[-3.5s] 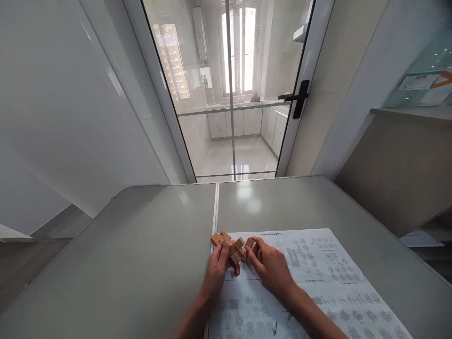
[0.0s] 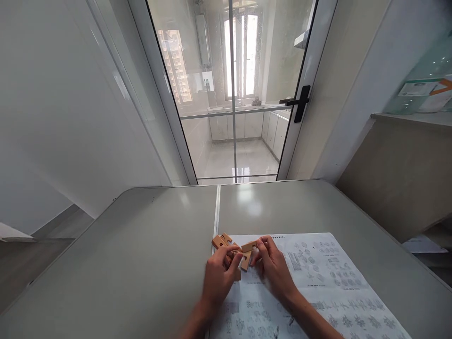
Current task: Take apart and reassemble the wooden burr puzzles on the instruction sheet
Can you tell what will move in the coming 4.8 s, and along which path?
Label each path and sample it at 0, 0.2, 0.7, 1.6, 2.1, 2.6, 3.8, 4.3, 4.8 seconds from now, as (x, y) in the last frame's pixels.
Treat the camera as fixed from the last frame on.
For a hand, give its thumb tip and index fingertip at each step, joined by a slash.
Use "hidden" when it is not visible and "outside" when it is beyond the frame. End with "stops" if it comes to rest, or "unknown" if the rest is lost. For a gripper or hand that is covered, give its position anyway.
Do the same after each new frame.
light notched wooden puzzle piece: (235, 254) (237, 256) (240, 270) stops
light notched wooden puzzle piece: (251, 247) (250, 248) (256, 269) stops
brown slotted wooden puzzle piece: (219, 243) (219, 243) (219, 243) (219, 243) (219, 243) (219, 243) (219, 243) (219, 243) (224, 252)
left hand: (241, 254)/(241, 251) (243, 256)/(243, 252) (243, 261)/(243, 262) (240, 257)/(240, 256) (218, 242)/(210, 256) (215, 248)/(205, 258) (216, 247)/(205, 258) (217, 246)/(207, 258) (226, 250)/(225, 240)

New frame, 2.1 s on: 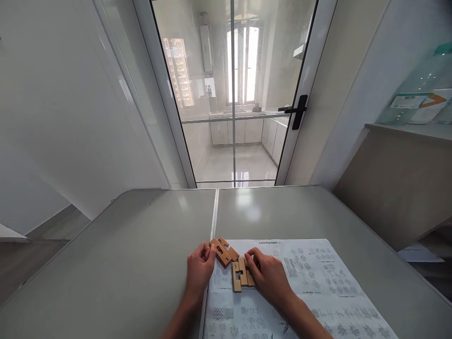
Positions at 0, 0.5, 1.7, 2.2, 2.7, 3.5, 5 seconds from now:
brown slotted wooden puzzle piece: (221, 252) (221, 252) (221, 252) (221, 252) (219, 255) (221, 254) (208, 249)
brown notched wooden puzzle piece: (233, 254) (233, 254) (233, 254) (233, 254) (233, 254) (231, 253) (218, 240)
brown notched wooden puzzle piece: (224, 243) (224, 243) (224, 243) (224, 243) (224, 243) (226, 251) (212, 240)
left hand: (214, 246)/(206, 260) (212, 252)/(201, 262) (213, 251)/(201, 262) (214, 250)/(203, 262) (222, 254)/(222, 244) (229, 260)/(228, 246) (219, 246)/(206, 233)
right hand: (247, 255)/(247, 263) (252, 251)/(261, 265) (255, 252)/(269, 264) (253, 251)/(267, 265) (253, 252)/(266, 266) (252, 252)/(266, 266) (234, 299)/(235, 275)

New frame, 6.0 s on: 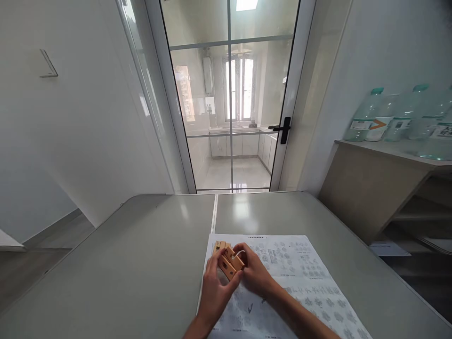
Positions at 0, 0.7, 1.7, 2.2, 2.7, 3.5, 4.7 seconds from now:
brown slotted wooden puzzle piece: (226, 266) (237, 310) (236, 310) (236, 310) (236, 311) (238, 313) (221, 300)
brown notched wooden puzzle piece: (237, 262) (243, 299) (245, 303) (244, 305) (245, 307) (247, 308) (246, 303)
brown notched wooden puzzle piece: (232, 262) (241, 324) outside outside outside outside outside
left hand: (238, 270)/(226, 248) (246, 326)/(242, 283) (247, 327)/(242, 288) (247, 326)/(243, 289) (249, 329)/(243, 289) (250, 332)/(244, 291) (232, 316)/(215, 276)
right hand: (233, 262)/(234, 255) (249, 292)/(247, 289) (254, 306)/(250, 307) (254, 307)/(251, 308) (256, 307)/(252, 309) (256, 310)/(253, 311) (248, 310)/(250, 302)

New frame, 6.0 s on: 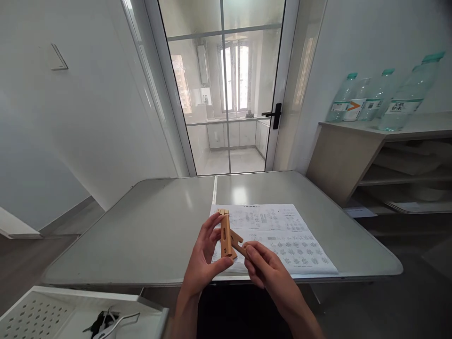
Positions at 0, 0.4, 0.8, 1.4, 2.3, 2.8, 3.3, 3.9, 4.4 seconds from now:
brown slotted wooden puzzle piece: (226, 235) (223, 245) (224, 248) (231, 256) (243, 268) (242, 268) stops
brown notched wooden puzzle piece: (239, 248) (235, 252) (237, 256) (236, 257) (235, 256) stops
left hand: (232, 260)/(220, 215) (230, 272)/(226, 224) (224, 276)/(229, 231) (230, 293)/(235, 236) (247, 317)/(246, 247) (245, 316)/(246, 246) (241, 315)/(244, 246) stops
right hand: (248, 245)/(242, 255) (245, 251)/(243, 263) (248, 254)/(249, 268) (246, 254)/(247, 273) (248, 250)/(235, 256) (249, 250)/(233, 252) (247, 255)/(241, 275) stops

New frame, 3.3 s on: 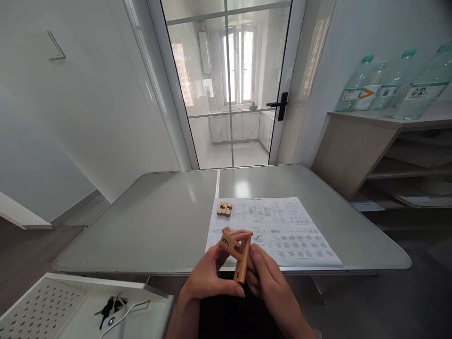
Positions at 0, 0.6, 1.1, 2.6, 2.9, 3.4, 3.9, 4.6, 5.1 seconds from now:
brown slotted wooden puzzle piece: (243, 258) (242, 259) (242, 258) (251, 236) (251, 237) (250, 239) (249, 240) (247, 243) (246, 245)
brown notched wooden puzzle piece: (235, 249) (235, 249) (234, 249) (246, 233) (246, 233) (244, 235) (246, 238) stops
brown notched wooden puzzle piece: (227, 233) (227, 233) (227, 233) (220, 230) (215, 230) (217, 228) (240, 223) (248, 225) (250, 230)
left hand: (244, 304)/(247, 238) (241, 302)/(246, 238) (243, 301)/(247, 237) (228, 236)/(216, 214) (211, 224)/(219, 220) (215, 218)/(216, 228) (238, 228)/(236, 221) (238, 217)/(237, 219) (253, 211)/(253, 217)
right hand: (250, 246)/(244, 266) (249, 245)/(246, 267) (250, 245)/(247, 267) (257, 237)/(252, 243) (257, 237)/(252, 244) (255, 239)/(252, 245) (254, 239)/(250, 245) (254, 240)/(249, 243) (254, 242)/(250, 247)

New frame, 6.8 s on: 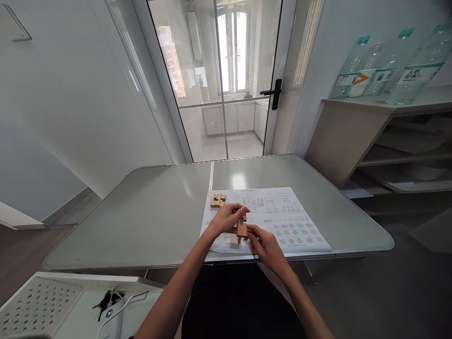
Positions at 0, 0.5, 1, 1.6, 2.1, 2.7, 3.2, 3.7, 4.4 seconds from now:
brown slotted wooden puzzle piece: (239, 234) (240, 235) (239, 233) (240, 230) (241, 227) (242, 226) (243, 226) (242, 229) (240, 230)
left hand: (249, 207)/(251, 215) (249, 209)/(251, 217) (247, 209)/(250, 216) (241, 213)/(247, 215) (245, 244)/(242, 212) (246, 243)/(241, 213) (247, 243)/(242, 215) (246, 244)/(242, 219) (243, 247)/(240, 221)

